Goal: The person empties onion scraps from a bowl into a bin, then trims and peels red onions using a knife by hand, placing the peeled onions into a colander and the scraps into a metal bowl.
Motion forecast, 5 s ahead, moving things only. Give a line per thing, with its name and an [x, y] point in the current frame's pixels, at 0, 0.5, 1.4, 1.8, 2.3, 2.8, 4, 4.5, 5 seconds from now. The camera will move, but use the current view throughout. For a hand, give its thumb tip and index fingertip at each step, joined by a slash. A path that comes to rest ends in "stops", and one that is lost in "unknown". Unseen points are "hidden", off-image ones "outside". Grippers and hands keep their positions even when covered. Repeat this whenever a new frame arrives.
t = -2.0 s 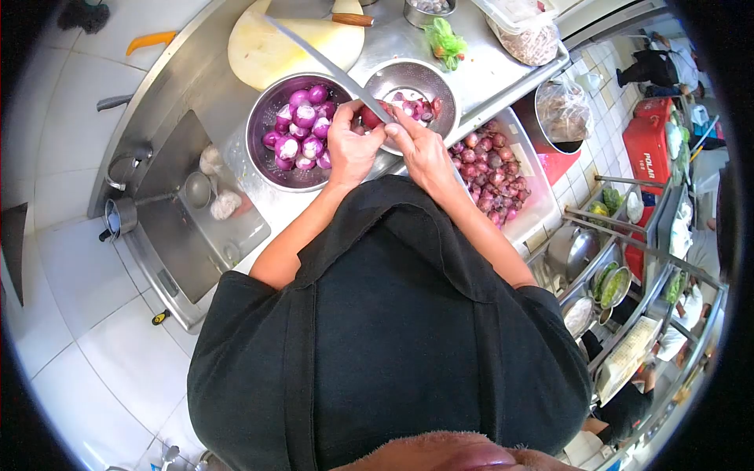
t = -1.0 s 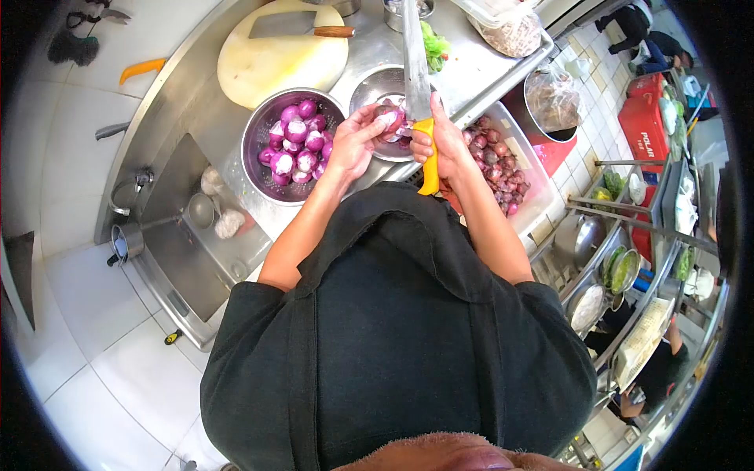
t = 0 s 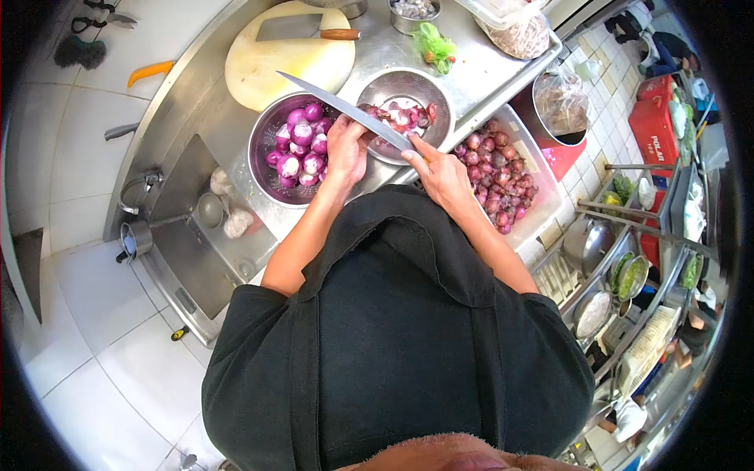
long knife with yellow handle: [365, 119] [376, 98] [371, 97] [395, 94] [352, 105] [382, 96] [385, 99] [372, 100] [393, 95]
red onion: [357, 125] [390, 133] [383, 140] [371, 128] [368, 125] [374, 129] [368, 133] [378, 133] [380, 132]
left hand: [365, 119]/[368, 109] [398, 143]/[391, 124] [386, 155]/[386, 126] [374, 139]/[375, 110] [382, 133]/[374, 108] [371, 141]/[374, 113] [373, 142]/[369, 113] [385, 144]/[380, 117] [382, 137]/[380, 114]
right hand: [408, 154]/[416, 141] [400, 128]/[409, 141] [411, 131]/[406, 135] [417, 125]/[414, 147] [393, 137]/[390, 121] [403, 118]/[400, 137] [411, 126]/[404, 126] [402, 135]/[397, 126] [413, 116]/[409, 144]

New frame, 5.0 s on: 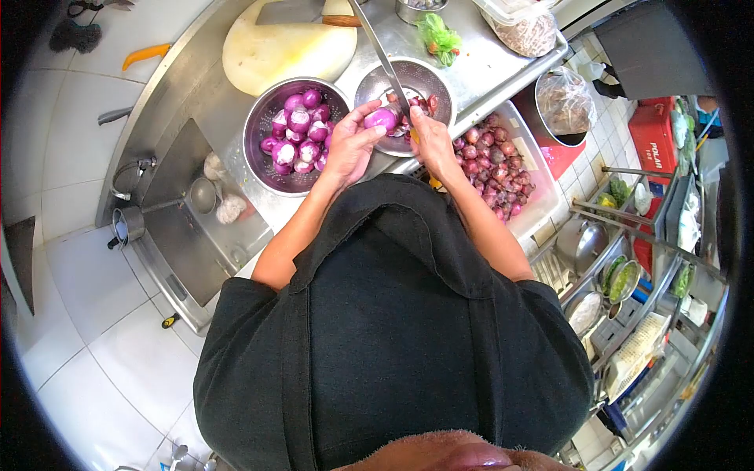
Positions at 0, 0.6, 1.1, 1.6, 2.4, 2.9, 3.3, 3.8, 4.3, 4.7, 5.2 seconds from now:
long knife with yellow handle: [396, 85] [416, 82] [455, 76] [483, 102] [474, 93] [480, 101] stops
red onion: [381, 121] [332, 123] hidden hidden hidden hidden hidden hidden hidden hidden hidden
left hand: [383, 127]/[381, 103] [315, 129]/[326, 105] [316, 156]/[315, 132] [313, 131]/[307, 108] [211, 439]/outside [173, 417]/outside [164, 415]/[155, 466] [149, 398]/[134, 442] [146, 393]/[127, 436] [145, 408]/[125, 447] [141, 411]/[116, 434]
right hand: [415, 107]/[410, 136] [427, 103]/[422, 133] [461, 104]/[451, 127] [478, 135]/[497, 121] [469, 125]/[485, 111] [508, 92]/[517, 70] [448, 87]/[459, 75] [456, 86]/[469, 76] [469, 90]/[481, 79] [500, 104]/[512, 95] [496, 107]/[510, 96]

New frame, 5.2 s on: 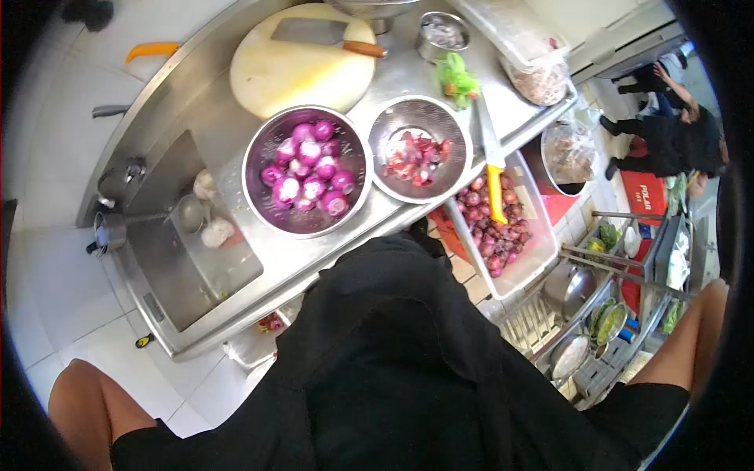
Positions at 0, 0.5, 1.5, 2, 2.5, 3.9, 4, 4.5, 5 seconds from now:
long knife with yellow handle: [491, 150] [491, 150] [491, 150] [491, 150] [494, 147] [388, 155] [390, 153] [396, 118] [432, 124]
red onion: hidden hidden [508, 182] [454, 165] [433, 159] [377, 144] [384, 147] [408, 162] [402, 155]

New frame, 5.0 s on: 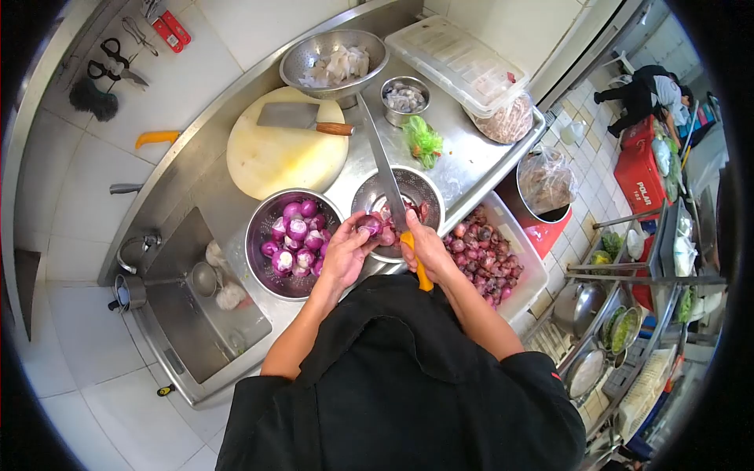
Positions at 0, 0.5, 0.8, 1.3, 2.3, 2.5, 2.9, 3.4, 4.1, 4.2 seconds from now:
long knife with yellow handle: [392, 194] [374, 190] [352, 211] [345, 205] [403, 187] [404, 193] [371, 188] [361, 191] [372, 187] [391, 186]
red onion: [368, 226] [358, 216] [358, 210] [364, 232] [368, 225] [366, 221] [369, 219] [375, 227] [379, 230] [383, 232]
left hand: [365, 229]/[365, 213] [359, 216]/[357, 197] [360, 215]/[359, 198] [379, 237]/[374, 215] [368, 226]/[370, 208] [357, 219]/[365, 204] [357, 215]/[375, 212] [378, 228]/[388, 221] [390, 238]/[379, 213] [390, 240]/[387, 214]
right hand: [411, 211]/[405, 246] [402, 228]/[398, 217] [392, 240]/[394, 225] [383, 238]/[388, 221] [421, 202]/[416, 236] [421, 207]/[409, 229] [406, 221]/[394, 227] [399, 233]/[390, 220] [409, 221]/[408, 250] [413, 213]/[414, 244]

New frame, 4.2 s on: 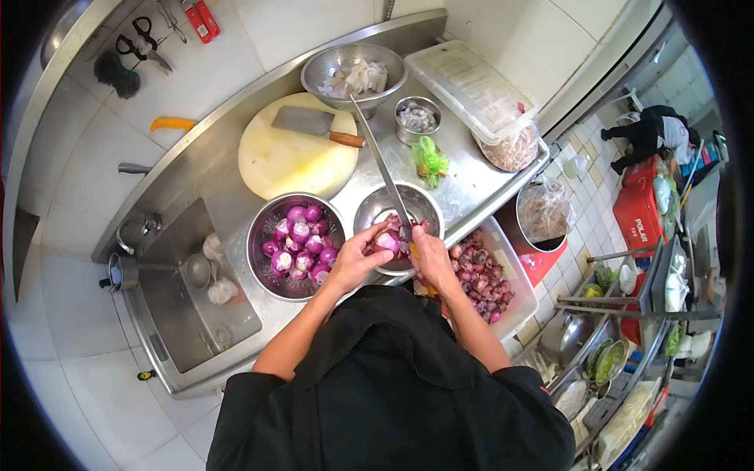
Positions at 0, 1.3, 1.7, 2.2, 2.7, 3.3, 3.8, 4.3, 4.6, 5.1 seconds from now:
long knife with yellow handle: [396, 200] [386, 195] [352, 220] [391, 195] [364, 211] [366, 215] [366, 218] [394, 196] [382, 195] [396, 195]
red onion: [385, 243] [369, 233] [379, 237] [373, 233] [376, 238] [377, 238] [375, 240] [379, 240] [366, 231] [361, 226]
left hand: [391, 251]/[390, 226] [373, 239]/[372, 217] [386, 245]/[382, 222] [381, 240]/[380, 215] [384, 245]/[385, 226] [387, 249]/[380, 223] [387, 250]/[376, 224] [382, 252]/[379, 223] [374, 239]/[369, 216] [365, 239]/[360, 212]
right hand: [415, 228]/[413, 257] [411, 229]/[414, 219] [392, 250]/[396, 225] [415, 225]/[406, 228] [396, 245]/[392, 232] [399, 245]/[402, 222] [396, 247]/[392, 232] [411, 222]/[405, 253] [403, 231]/[400, 221] [413, 220]/[402, 254]

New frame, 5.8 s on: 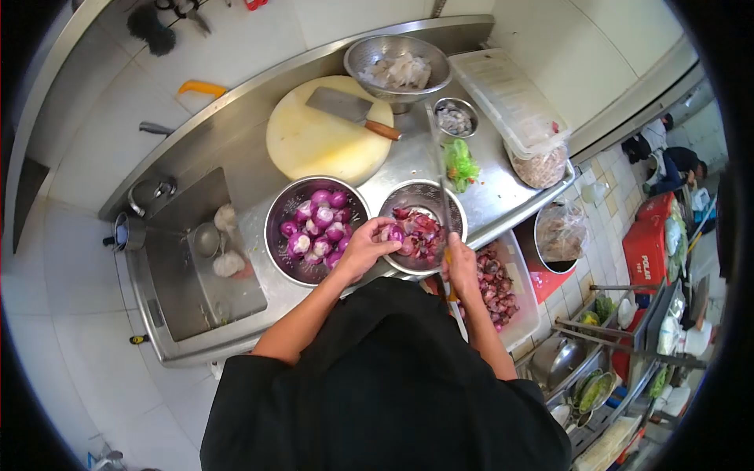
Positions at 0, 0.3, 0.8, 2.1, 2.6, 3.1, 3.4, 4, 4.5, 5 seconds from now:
long knife with yellow handle: [445, 206] [469, 222] [489, 238] [386, 250] [402, 247] [392, 252] [426, 239] [396, 250] [386, 227] [436, 213]
red onion: [390, 234] [340, 232] hidden hidden hidden hidden hidden hidden hidden hidden
red onion: hidden hidden hidden [401, 249] [394, 254] [393, 261] [408, 256] [384, 240] [395, 251] [407, 240]
left hand: [399, 243]/[395, 222] [350, 241]/[343, 219] [409, 270]/[407, 255] [408, 263]/[405, 241] [405, 261]/[404, 243] [407, 266]/[409, 254] [407, 260]/[409, 247] [396, 250]/[391, 231] [408, 261]/[402, 239] [407, 255]/[408, 224]
right hand: [456, 232]/[445, 259] [476, 249]/[461, 273] [493, 261]/[474, 266] [417, 278]/[424, 256] [430, 280]/[435, 264] [422, 279]/[430, 260] [448, 270]/[446, 264] [428, 281]/[431, 262] [412, 261]/[414, 244] [450, 228]/[440, 266]

